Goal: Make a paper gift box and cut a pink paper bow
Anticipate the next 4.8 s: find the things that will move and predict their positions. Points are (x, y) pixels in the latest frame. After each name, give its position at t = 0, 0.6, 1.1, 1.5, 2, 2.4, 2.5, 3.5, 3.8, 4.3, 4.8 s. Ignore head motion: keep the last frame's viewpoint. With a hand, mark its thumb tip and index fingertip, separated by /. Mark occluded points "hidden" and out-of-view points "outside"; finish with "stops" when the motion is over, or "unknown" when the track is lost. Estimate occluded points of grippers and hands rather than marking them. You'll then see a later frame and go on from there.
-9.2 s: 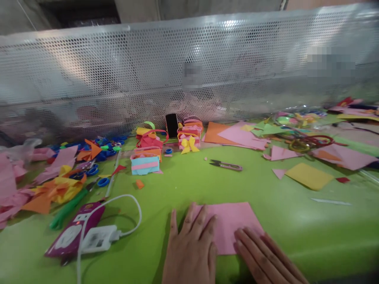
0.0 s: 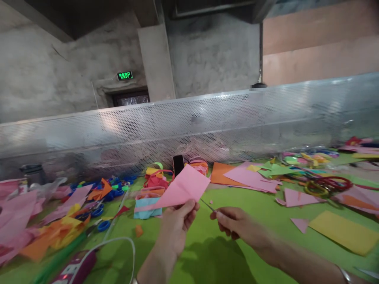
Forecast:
folded pink paper: (184, 189) (190, 190) (191, 191) (191, 192) (192, 190) (193, 191) (193, 191) (195, 192) (196, 192) (198, 194) (199, 195)
small thread snips: (213, 211) (214, 215) (215, 218) stops
left hand: (194, 203)/(192, 200) (200, 205)/(198, 203) (200, 207)/(199, 204) (200, 209)/(199, 206) (199, 209)/(199, 207) (200, 210)/(200, 207) (201, 210)/(200, 208) (200, 203)/(195, 202) (200, 203)/(195, 203) (201, 204)/(197, 205) (204, 206)/(200, 206)
right hand: (213, 214)/(211, 221) (214, 218)/(211, 223) (214, 222)/(212, 228) (213, 223)/(216, 231) (212, 224)/(212, 231) (213, 226)/(212, 232) (212, 226)/(213, 232) (214, 223)/(211, 227) (213, 222)/(207, 226) (213, 222)/(209, 226) (213, 222)/(216, 232)

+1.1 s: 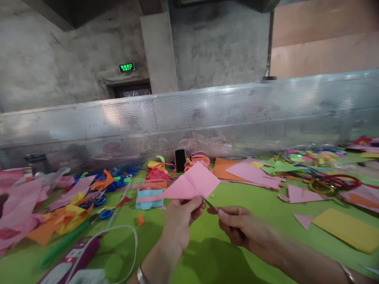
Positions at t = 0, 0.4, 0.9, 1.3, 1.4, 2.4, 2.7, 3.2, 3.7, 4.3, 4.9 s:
folded pink paper: (192, 183) (192, 184) (193, 183) (195, 183) (195, 183) (197, 184) (198, 184) (200, 187) (201, 187) stops
right hand: (216, 213)/(213, 219) (214, 214)/(217, 223) (213, 215)/(213, 222) (215, 218)/(213, 223) (214, 217)/(214, 224) (215, 215)/(212, 219) (214, 213)/(208, 217) (215, 214)/(210, 218) (215, 214)/(217, 224) stops

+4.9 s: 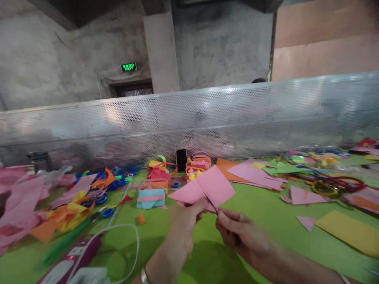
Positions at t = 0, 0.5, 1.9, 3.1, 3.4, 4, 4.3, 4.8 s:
folded pink paper: (205, 189) (204, 189) (206, 189) (208, 193) (206, 194) (206, 198) stops
left hand: (209, 200)/(206, 199) (211, 202)/(205, 197) (212, 205)/(207, 204) (203, 196)/(198, 193) (203, 196)/(199, 193) (205, 199)/(201, 196) (207, 200)/(203, 196) (210, 202)/(206, 198)

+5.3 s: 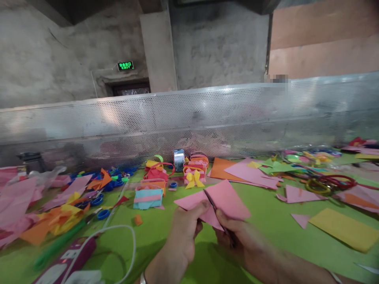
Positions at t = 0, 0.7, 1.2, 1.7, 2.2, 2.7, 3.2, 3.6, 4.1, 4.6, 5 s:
folded pink paper: (203, 205) (202, 206) (197, 203) (191, 197) (187, 195) (190, 196) (191, 197) (192, 198) (201, 202) (212, 210) (201, 206)
small thread snips: (218, 212) (218, 210) (222, 207) (222, 197) (218, 205) (217, 206) (217, 207) (217, 206) (229, 190) (237, 193) (228, 198)
left hand: (209, 204)/(205, 198) (210, 205)/(208, 201) (208, 201)/(205, 201) (202, 199)/(200, 196) (199, 197)/(197, 194) (203, 202)/(201, 198) (204, 203)/(203, 200) (205, 202)/(202, 200) (213, 207)/(211, 203) (213, 201)/(215, 204) (205, 193)/(204, 199)
right hand: (214, 210)/(218, 219) (217, 205)/(219, 213) (210, 220)/(215, 222) (221, 197)/(217, 208) (215, 207)/(209, 211) (213, 209)/(205, 210) (214, 209)/(205, 206) (213, 209)/(206, 212) (222, 196)/(218, 206) (218, 205)/(225, 210) (216, 203)/(221, 212)

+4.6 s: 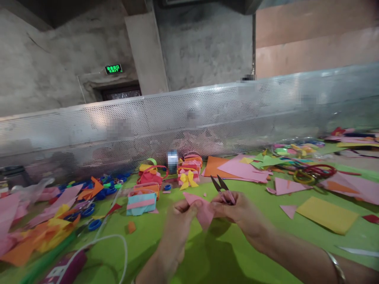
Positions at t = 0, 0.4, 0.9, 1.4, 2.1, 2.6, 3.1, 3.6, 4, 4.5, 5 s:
folded pink paper: (203, 211) (192, 208) (188, 206) (195, 210) (195, 212) (196, 213) (198, 216) (198, 218) (200, 222) (200, 225) (203, 232)
small thread snips: (226, 192) (218, 197) (208, 202) (207, 204) (207, 207) stops
left hand: (203, 202)/(205, 205) (195, 195)/(195, 200) (190, 192)/(190, 197) (198, 197)/(198, 201) (197, 197)/(197, 202) (198, 198)/(198, 202) (203, 202)/(203, 203) (204, 203)/(203, 206) (205, 206)/(204, 210) (206, 209)/(204, 210) (210, 214)/(207, 213)
right hand: (208, 205)/(215, 210) (206, 204)/(213, 212) (208, 200)/(207, 214) (206, 203)/(216, 223) (204, 208)/(213, 225) (205, 207)/(218, 225) (205, 207)/(213, 224) (206, 205)/(217, 225) (205, 206)/(217, 227) (205, 207)/(209, 226) (204, 208)/(205, 228)

